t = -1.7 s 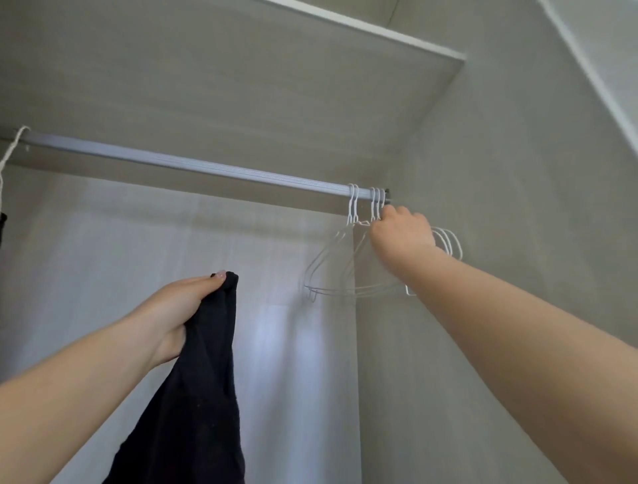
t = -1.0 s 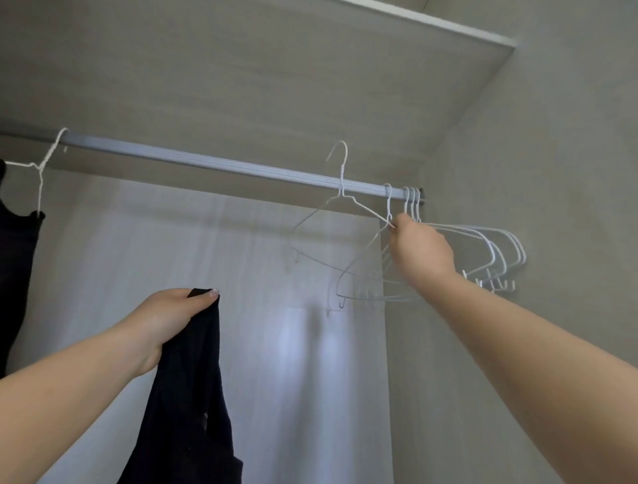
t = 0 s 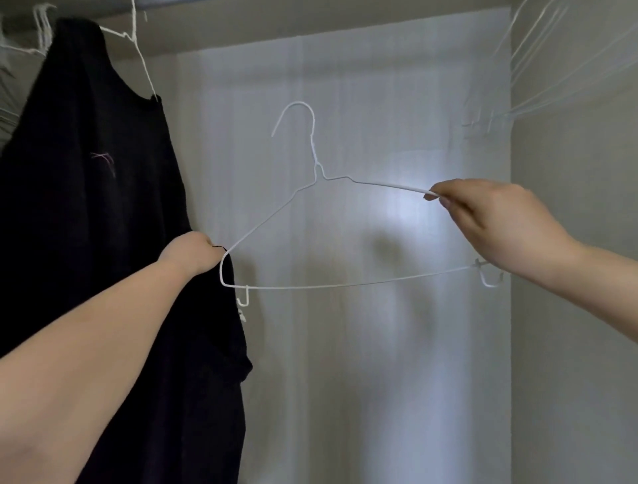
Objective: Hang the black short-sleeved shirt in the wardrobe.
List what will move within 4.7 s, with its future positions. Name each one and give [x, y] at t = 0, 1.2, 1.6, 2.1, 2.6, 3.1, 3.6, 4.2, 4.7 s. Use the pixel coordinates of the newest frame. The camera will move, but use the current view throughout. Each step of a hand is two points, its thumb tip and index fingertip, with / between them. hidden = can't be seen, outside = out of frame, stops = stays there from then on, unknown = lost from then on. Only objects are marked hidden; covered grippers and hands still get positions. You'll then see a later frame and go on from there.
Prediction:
black short-sleeved shirt: [194, 389] [324, 414] [297, 413] [329, 426] [361, 421] [374, 420] [366, 417] [324, 382] [211, 259]
white wire hanger: [321, 200] [335, 228] [304, 230] [318, 259] [347, 253] [360, 254] [362, 238] [300, 207] [218, 65]
left hand: [221, 247]/[213, 263] [338, 200]/[329, 222] [305, 203]/[296, 226] [321, 239]/[301, 258] [331, 247]/[322, 256] [324, 257]/[315, 271] [293, 242]/[265, 263] [298, 231]/[296, 239] [184, 108]/[210, 131]
right hand: [446, 195]/[426, 194] [380, 359]/[369, 346] [377, 408]/[389, 422] [384, 331]/[396, 338] [414, 314]/[418, 311] [422, 294]/[406, 272] [439, 300]/[424, 255] [323, 248]/[319, 250] [173, 109]/[184, 122]

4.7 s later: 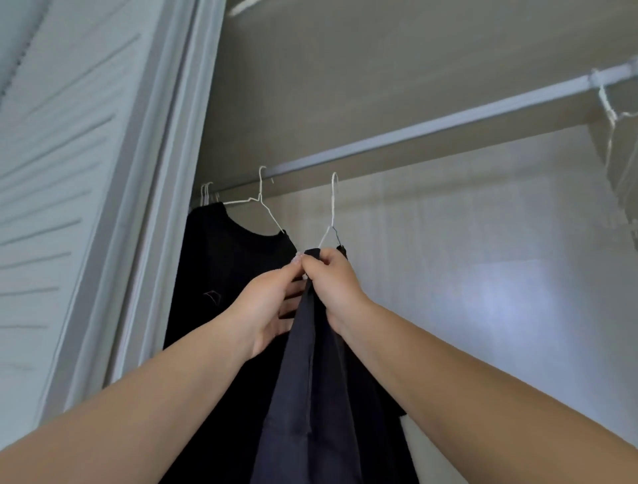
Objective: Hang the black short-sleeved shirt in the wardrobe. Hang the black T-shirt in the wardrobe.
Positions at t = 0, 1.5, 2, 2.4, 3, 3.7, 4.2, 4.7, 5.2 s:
black short-sleeved shirt: [319, 389] [241, 316] [297, 421] stops
white wire hanger: [332, 226] [252, 187] [327, 193] [327, 193] hidden hidden hidden hidden hidden
left hand: [304, 256]/[319, 268] [267, 208]/[267, 193] [279, 269]/[263, 230] outside unknown
right hand: [293, 254]/[299, 262] [270, 193]/[281, 197] [327, 279]/[326, 260] outside unknown

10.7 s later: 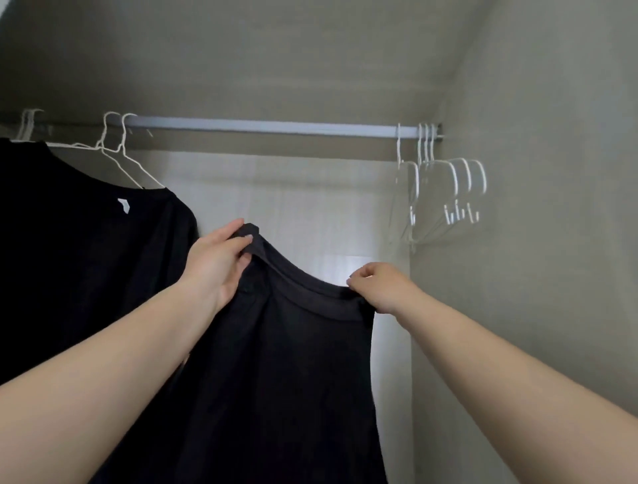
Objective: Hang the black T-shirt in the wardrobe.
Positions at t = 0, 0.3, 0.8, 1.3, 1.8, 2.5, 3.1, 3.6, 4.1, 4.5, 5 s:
black T-shirt: [289, 384] [267, 328] [288, 302] [278, 315] [190, 403] outside outside outside outside outside outside
white wire hanger: [401, 168] [401, 168] [400, 169] [360, 149] [276, 239] [255, 296] [252, 320] [257, 322] [245, 323] [222, 366] [260, 368]
left hand: [250, 240]/[247, 221] [282, 209]/[278, 190] [285, 211]/[283, 195] [272, 231]/[275, 222] [194, 304]/[216, 301] [145, 358]/[157, 361] [219, 337]/[242, 320] [254, 307]/[255, 321] [241, 307]/[235, 320] [222, 350]/[211, 365] [262, 352]/[244, 371]
right hand: [352, 279]/[349, 283] [351, 190]/[351, 184] [419, 178]/[411, 166] [404, 174]/[386, 152] [353, 249]/[340, 242] [333, 302]/[324, 302] [322, 337]/[315, 335] [299, 398]/[281, 374] outside [320, 456]/[334, 459] [320, 441]/[328, 436]

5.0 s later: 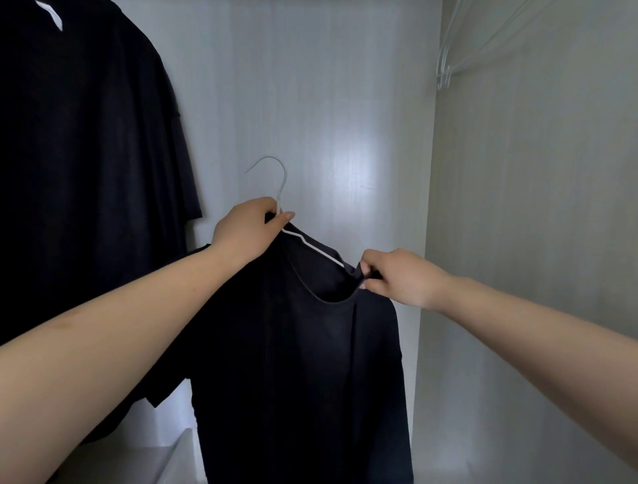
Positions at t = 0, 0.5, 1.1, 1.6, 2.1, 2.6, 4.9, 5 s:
black T-shirt: [299, 374] [311, 367] [333, 372] [323, 371] [324, 364] [294, 281] [12, 127] [11, 137]
white wire hanger: [283, 228] [280, 222] [320, 235] [331, 229] [301, 205] [262, 115] outside outside
left hand: [288, 207]/[272, 227] [284, 216]/[272, 206] [320, 230]/[309, 238] [285, 240]/[257, 257] [253, 219]/[220, 247] [245, 148]/[248, 167] outside outside
right hand: [360, 281]/[368, 276] [377, 254]/[383, 267] [369, 249]/[372, 257] [398, 255]/[394, 263] [381, 268]/[370, 267] [316, 169]/[306, 169] outside outside

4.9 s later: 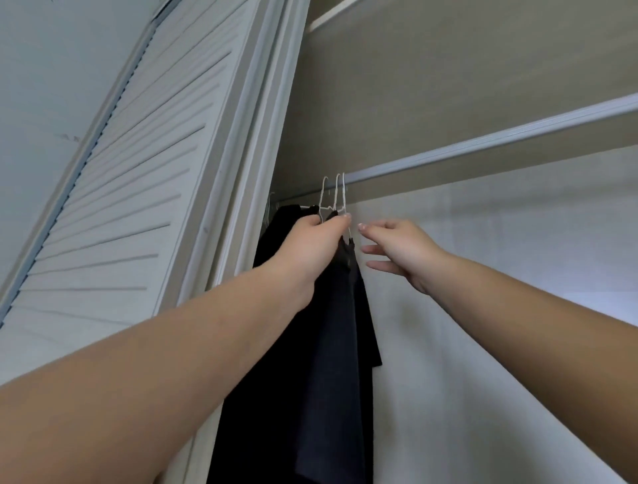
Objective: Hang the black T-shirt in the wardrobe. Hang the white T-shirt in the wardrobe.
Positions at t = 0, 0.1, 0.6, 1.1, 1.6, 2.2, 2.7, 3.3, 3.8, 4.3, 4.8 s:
black T-shirt: [334, 364] [337, 377] [409, 457] hidden hidden hidden hidden hidden hidden hidden hidden
white wire hanger: [345, 210] [361, 213] [361, 213] hidden hidden hidden hidden hidden hidden hidden hidden
left hand: [346, 210]/[335, 218] [352, 225]/[327, 227] outside/[155, 411] unknown
right hand: [359, 226]/[360, 228] [373, 243]/[373, 234] outside/[193, 438] unknown

